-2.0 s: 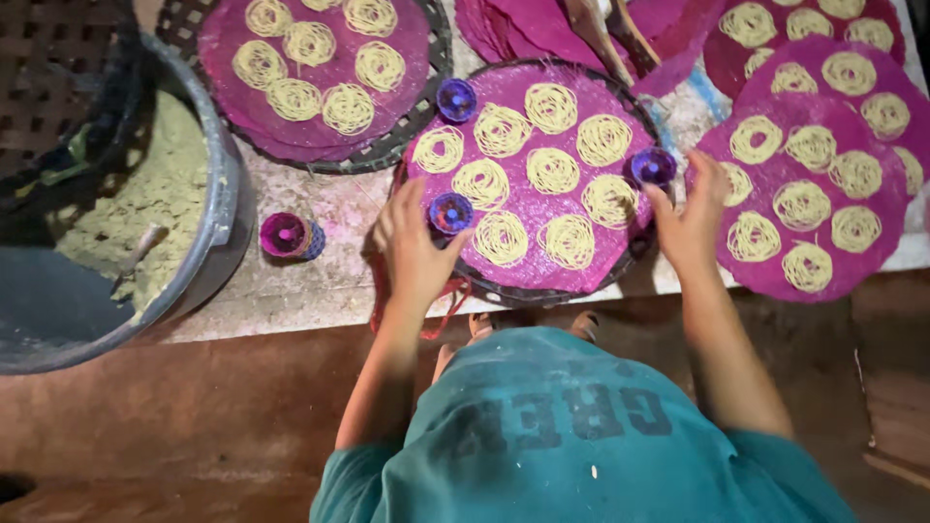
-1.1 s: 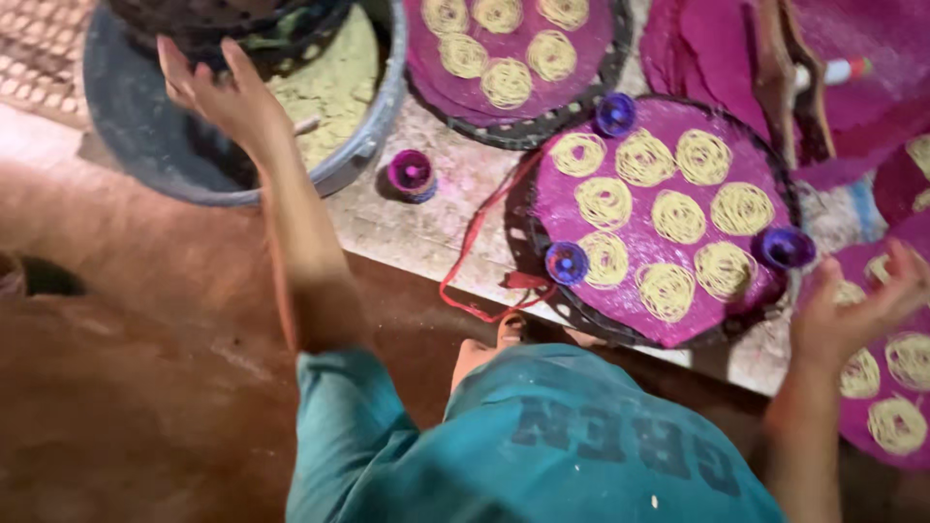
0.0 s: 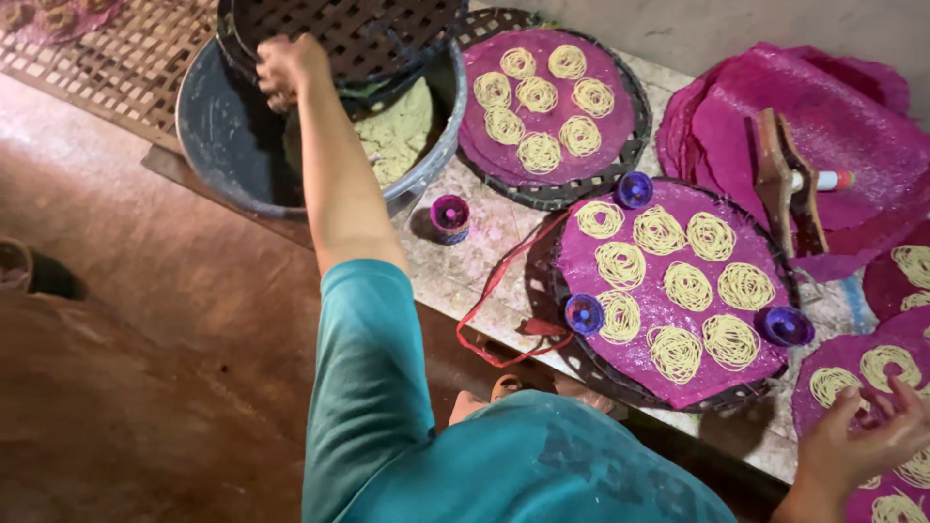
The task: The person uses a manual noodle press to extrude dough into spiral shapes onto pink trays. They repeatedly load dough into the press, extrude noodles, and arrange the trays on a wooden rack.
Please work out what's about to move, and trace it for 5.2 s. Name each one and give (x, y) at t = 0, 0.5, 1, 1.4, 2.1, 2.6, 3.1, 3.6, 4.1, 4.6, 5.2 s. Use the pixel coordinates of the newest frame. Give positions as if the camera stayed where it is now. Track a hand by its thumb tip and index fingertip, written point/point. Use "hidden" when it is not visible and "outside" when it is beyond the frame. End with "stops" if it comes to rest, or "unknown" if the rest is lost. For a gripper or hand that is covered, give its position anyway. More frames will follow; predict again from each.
tightly woven dark tray with blue rim: (346, 29) (329, 20) (488, 30) (737, 277) (700, 279) (731, 335) stops
pink mesh sheet with noodle nests: (883, 429) (883, 429) (883, 429) (883, 429) (883, 429) outside outside (806, 379) (730, 318) stops
small magenta plastic cup: (449, 214) (449, 214) (449, 214) (449, 214) (449, 214) (449, 214) (449, 214) (449, 214) (449, 214) (544, 233) (768, 374)
left hand: (306, 43)/(280, 50) (277, 69)/(253, 87) (356, 50)/(321, 15) (579, 263)/(580, 217) (557, 271)/(546, 234) (898, 400)/(910, 372) outside (671, 287)/(658, 279) (489, 294)/(458, 266) (490, 268)/(463, 233) (513, 290)/(494, 260)
right hand: (852, 396)/(889, 384) (865, 399)/(896, 392) (864, 319)/(903, 302) (885, 376)/(922, 361) (825, 373)/(864, 357) outside outside (929, 327)/outside (545, 288)/(549, 244) (536, 263)/(551, 221) (723, 400)/(751, 345)

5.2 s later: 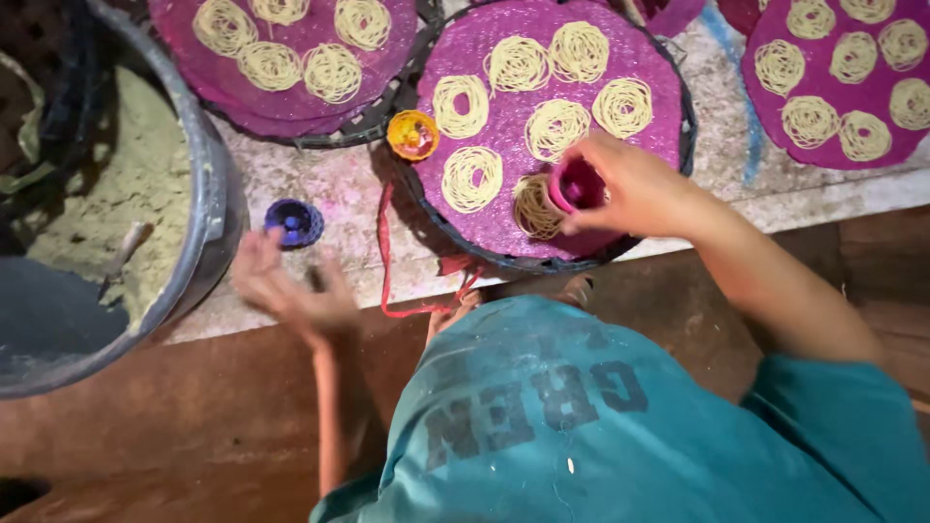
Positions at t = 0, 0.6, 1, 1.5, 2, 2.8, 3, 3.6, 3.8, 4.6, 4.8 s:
woven tray with light green string: (36, 94) (36, 94) outside outside (291, 3) (537, 134) (537, 164) stops
pink mesh sheet with noodle nests: (850, 61) (850, 61) (850, 61) (850, 61) (850, 61) (850, 61) (850, 61) (829, 88) (817, 94) (647, 82) (543, 134)
small magenta plastic cup: (578, 185) (622, 75) (584, 71) (584, 71) hidden hidden hidden hidden hidden hidden hidden
left hand: (322, 247)/(274, 229) outside (15, 173)/outside outside (133, 100)/(75, 28) (404, 204)/(359, 174) (488, 188)/(441, 150) (689, 83)/(679, 71) (683, 82)/(670, 80) (524, 90)/(511, 91) (424, 172)/(412, 170)
right hand: (564, 231)/(561, 166) (596, 95)/(634, 47) (596, 102)/(622, 70) (615, 100)/(629, 81) (654, 63)/(652, 8) (671, 156)/(689, 129) (770, 153)/(791, 130) (894, 125)/(902, 127) (903, 116)/(910, 114) outside (658, 46)/(661, 37)

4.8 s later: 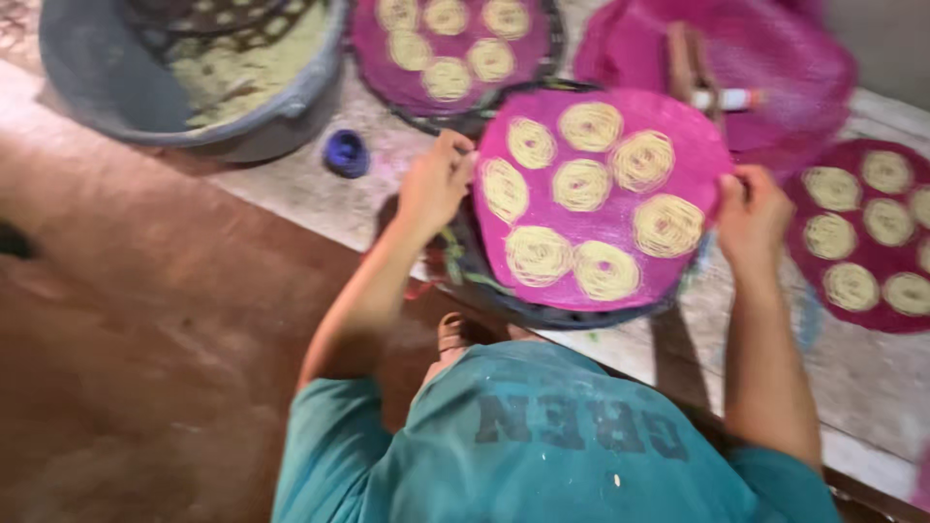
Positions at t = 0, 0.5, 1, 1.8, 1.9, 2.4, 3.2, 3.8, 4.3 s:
open lattice dark tray: (203, 12) (203, 12) (203, 12) (203, 12) (203, 12) (203, 12) outside (606, 178) (582, 213)
small blue plastic cup: (344, 151) (347, 137) (420, 130) (520, 276) (520, 276) (520, 276) (520, 276) hidden hidden
small blue plastic cup: hidden hidden (387, 129) (493, 99) (493, 99) (493, 99) (493, 99) hidden hidden
small blue plastic cup: hidden hidden (361, 142) (361, 142) (380, 135) (473, 172) (677, 203) hidden hidden
left hand: (469, 156)/(462, 150) (365, 157)/(321, 110) (419, 163)/(373, 57) (434, 176)/(412, 113) (398, 150)/(368, 97) (475, 189)/(453, 93) outside (472, 174)/(477, 139) (499, 194)/(479, 150)
right hand: (731, 177)/(738, 172) (470, 131)/(471, 113) (431, 118)/(435, 102) (563, 123)/(567, 97) (564, 134)/(566, 114) (516, 180)/(521, 152) (707, 212)/(721, 193) (718, 273)/(754, 250) (793, 318)/(824, 303)

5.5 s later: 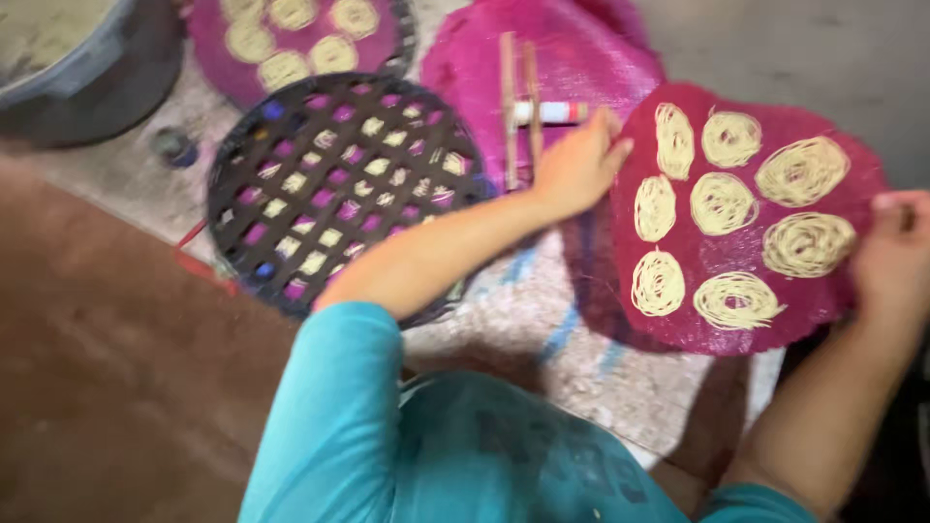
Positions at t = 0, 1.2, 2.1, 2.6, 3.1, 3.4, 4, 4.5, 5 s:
woven tray lined with plain pink mesh: (298, 36) (298, 36) (298, 36) (298, 36) (298, 36) (298, 36) (298, 36) (298, 36) (316, 20)
dark red mesh sheet with noodle nests: (734, 218) (422, 187) stops
pink mesh sheet with noodle nests: (295, 26) (295, 26) (295, 26) (295, 26) (295, 26) (295, 26) (295, 26) (295, 26) (313, 6)
small clear plastic cup: (173, 147) (260, 149) (330, 256) stops
small translucent blue cup: hidden hidden (345, 97) (407, 90) (411, 92) (407, 112) (505, 118) (467, 131) (467, 131)
small translucent indigo cup: hidden hidden (320, 100) (387, 90) (389, 92) (383, 112) (321, 65) (299, 63) (299, 63)
left hand: (625, 147)/(607, 133) (230, 183)/(197, 107) (362, 127)/(315, 1) (388, 89)/(411, 50) (394, 71)/(422, 68) (394, 84)/(421, 89) (330, 46)/(338, 45) (315, 47)/(317, 27) (253, 60)/(255, 67)
right hand: (873, 210)/(865, 208) (247, 185)/(258, 119) (361, 114)/(368, 77) (432, 80)/(436, 71) (429, 83)/(433, 66) (412, 88)/(424, 82) (527, 115)/(534, 106) (535, 144)/(544, 135) (446, 156)/(447, 145)

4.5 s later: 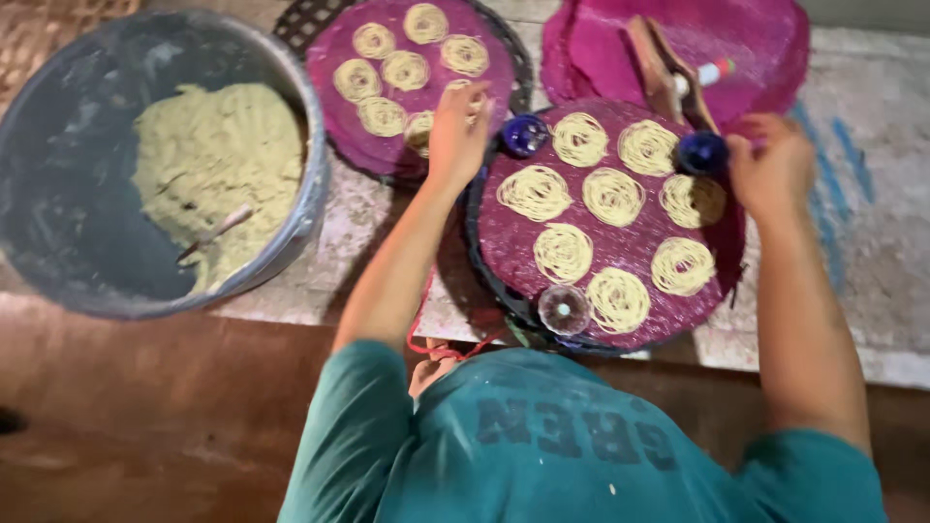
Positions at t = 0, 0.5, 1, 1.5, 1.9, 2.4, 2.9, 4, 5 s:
woven tray with teal string: hidden hidden hidden hidden hidden hidden hidden outside (605, 191)
woven tray lined with plain pink mesh: (410, 81) (406, 86) (395, 63) (387, 59) (316, 40) (290, 58) (277, 91) (183, 193) (222, 185)
pink mesh sheet with noodle nests: (408, 74) (408, 74) (392, 43) (387, 38) outside outside (307, 19) (215, 157) (244, 147)
left hand: (480, 116)/(474, 97) (371, 144)/(368, 149) (352, 119)/(320, 114) (344, 110)/(311, 101) (267, 94)/(229, 88) (243, 166)/(216, 149) (210, 222)/(170, 200) (194, 324)/(157, 311) (216, 316)/(177, 317)
right hand: (735, 141)/(745, 130) (697, 184)/(694, 173) (679, 213)/(679, 204) (691, 220)/(690, 212) (687, 202)/(681, 201) (567, 19)/(565, 4) (412, 30)/(414, 26) outside (736, 181)/(769, 145)

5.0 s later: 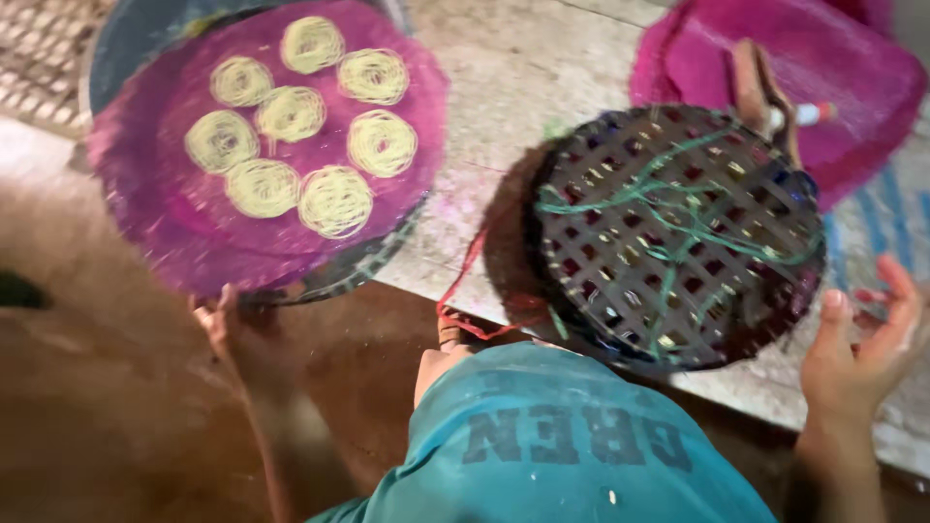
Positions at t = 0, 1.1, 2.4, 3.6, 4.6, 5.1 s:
woven tray with red string handles: hidden hidden hidden (615, 233) (634, 267) outside
woven tray with teal string: (677, 232) (677, 232) (677, 232) (633, 224) (665, 261) outside
pink mesh sheet with noodle nests: (295, 122) (307, 152) (681, 220) (631, 197) (672, 220) outside
left hand: (234, 291)/(200, 280) (188, 189)/(149, 168) (567, 144)/(567, 74) (378, 182)/(399, 164) (478, 93)/(498, 104) outside
right hand: (809, 287)/(860, 258) (430, 117)/(437, 118) (834, 223)/(835, 206) (761, 231)/(747, 222) outside unknown

